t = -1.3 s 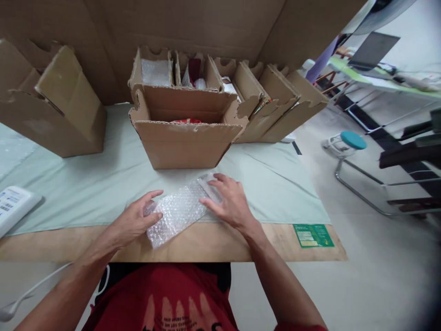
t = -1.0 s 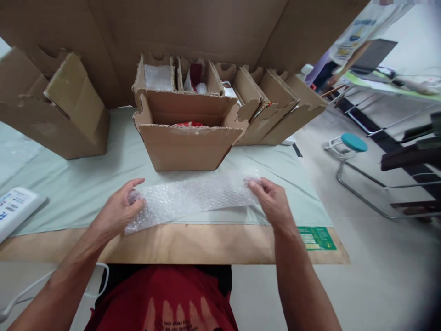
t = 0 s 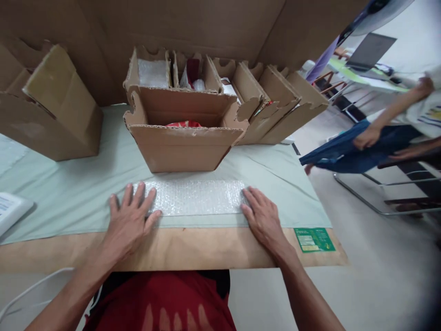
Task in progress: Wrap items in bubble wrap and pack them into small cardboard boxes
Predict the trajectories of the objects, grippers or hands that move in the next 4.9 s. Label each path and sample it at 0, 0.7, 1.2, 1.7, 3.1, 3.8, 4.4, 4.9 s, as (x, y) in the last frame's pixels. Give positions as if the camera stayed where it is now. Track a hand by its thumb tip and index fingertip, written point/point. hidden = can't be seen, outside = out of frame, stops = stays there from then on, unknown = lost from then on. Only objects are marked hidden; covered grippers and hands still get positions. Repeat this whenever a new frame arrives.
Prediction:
strip of clear bubble wrap: (193, 197) (180, 202) (165, 233) (135, 216) (136, 211) (138, 207) (176, 222) (245, 156)
left hand: (155, 208)/(153, 190) (153, 216)/(160, 204) (130, 211)/(147, 196) (144, 246)/(153, 236) (134, 230)/(137, 223) (120, 222)/(114, 207) (175, 231)/(180, 223) (158, 143)/(167, 122)
right hand: (243, 204)/(241, 191) (237, 207)/(242, 213) (187, 296)/(185, 310) (158, 236)/(148, 241) (159, 227)/(155, 218) (155, 215)/(150, 211) (174, 230)/(172, 212) (264, 148)/(264, 139)

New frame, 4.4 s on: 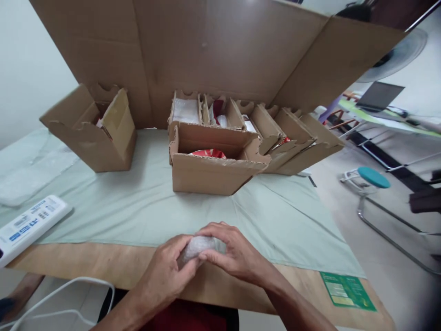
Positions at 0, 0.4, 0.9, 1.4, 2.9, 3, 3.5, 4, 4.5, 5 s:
strip of clear bubble wrap: (201, 246) (274, 193) (239, 157) hidden (259, 167) (259, 167) (259, 167) hidden hidden hidden
small cardboard box with red snack bags: (214, 163) (218, 163) (214, 166) (213, 164) (233, 164) (216, 198) (157, 186) (158, 168) (147, 141) (146, 131)
left hand: (197, 256)/(201, 248) (194, 171)/(204, 156) (187, 184)/(201, 181) (187, 183)/(200, 181) (195, 183)/(176, 151) (193, 210)/(177, 175) (129, 198)/(104, 174) unknown
right hand: (198, 255)/(195, 235) (292, 189)/(292, 180) (244, 152)/(248, 151) (228, 153)/(232, 155) (259, 193)/(259, 188) (265, 219)/(268, 201) (211, 224)/(213, 197) (176, 199)/(174, 183) (169, 178)/(163, 165) (168, 185)/(162, 175)

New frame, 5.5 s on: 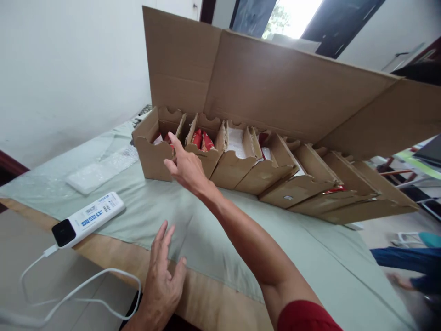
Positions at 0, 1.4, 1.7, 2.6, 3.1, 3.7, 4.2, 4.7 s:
small taped cardboard box with snack bags: (157, 145) (263, 214) (263, 208) (271, 206) stops
sheet of clear bubble wrap: (100, 170) (100, 170) (100, 170) (100, 170) (100, 170) (103, 153) (216, 260) (244, 252)
left hand: (179, 256)/(175, 227) (230, 225)/(224, 210) (237, 225)/(230, 208) (189, 261)/(198, 246) (184, 260)/(194, 245) (182, 257)/(192, 243) (153, 225)/(173, 221) (193, 244)/(174, 221)
right hand: (168, 162)/(167, 141) (278, 244)/(279, 230) (277, 241)/(278, 230) (201, 260)/(194, 260) (118, 176)/(112, 174) (109, 161)/(108, 160) (277, 270)/(270, 281) (317, 255)/(309, 242)

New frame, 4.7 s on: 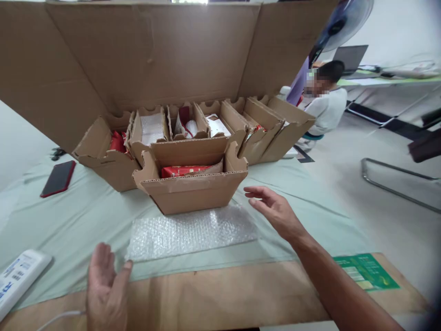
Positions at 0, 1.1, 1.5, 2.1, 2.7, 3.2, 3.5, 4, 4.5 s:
sheet of clear bubble wrap: (189, 231) (193, 231) (190, 231) (199, 262) (197, 263) (195, 256) (189, 255) (188, 256) (191, 254)
left hand: (129, 254)/(106, 241) (142, 229)/(140, 218) (131, 232)/(135, 222) (120, 288)/(138, 275) (132, 255)/(132, 237) (142, 245)/(132, 227) (183, 258)/(182, 233) (175, 250)/(167, 226) (160, 284)/(161, 255)
right hand: (246, 199)/(242, 189) (238, 216)/(234, 209) (243, 215)/(244, 215) (284, 282)/(269, 271) (245, 220)/(245, 223) (239, 217)/(240, 198) (192, 253)/(185, 229) (205, 247)/(202, 223) (274, 273)/(254, 259)

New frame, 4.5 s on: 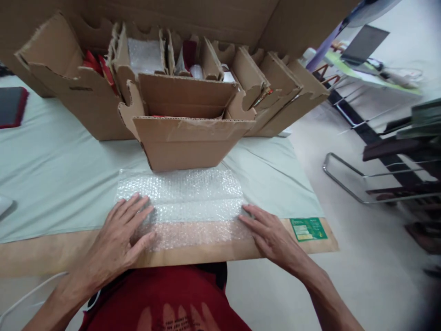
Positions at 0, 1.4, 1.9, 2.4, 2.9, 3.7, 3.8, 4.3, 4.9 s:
sheet of clear bubble wrap: (183, 208) (185, 202) (159, 211) (134, 211) (124, 191) (129, 197) (128, 197) (129, 196) (147, 210)
left hand: (151, 230)/(153, 206) (129, 202)/(121, 197) (100, 165)/(93, 159) (123, 240)/(125, 203) (122, 218)/(124, 206) (120, 211)/(116, 199) (122, 216)/(118, 202) (117, 193)/(111, 183) (143, 216)/(146, 201)
right hand: (253, 226)/(238, 215) (238, 194)/(240, 191) (198, 236)/(196, 200) (160, 222)/(152, 214) (154, 210)/(140, 196) (148, 216)/(137, 211) (147, 212)/(137, 209) (144, 206)/(136, 196) (155, 223)/(154, 206)

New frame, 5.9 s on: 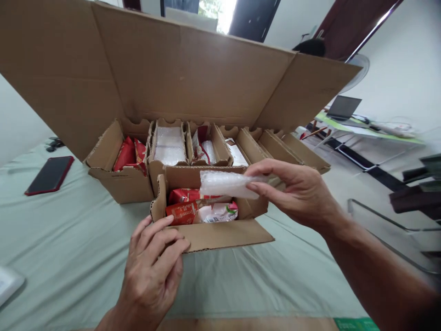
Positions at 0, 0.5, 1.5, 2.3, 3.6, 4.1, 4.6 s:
small taped cardboard box with snack bags: (207, 211) (205, 218) (202, 208) (178, 257) outside (46, 189) (74, 178)
sheet of clear bubble wrap: (231, 185) (177, 205) (179, 212) (179, 212) hidden hidden hidden
left hand: (174, 247)/(190, 246) (171, 248)/(189, 247) (161, 243)/(153, 223) (150, 286)/(136, 249) outside (80, 225)/(40, 207) (111, 218)/(77, 198)
right hand: (248, 182)/(245, 179) (189, 197)/(182, 201) (208, 187)/(202, 183) (231, 274)/(224, 252) (74, 211)/(70, 177) (109, 227)/(103, 214) (110, 230)/(99, 223)

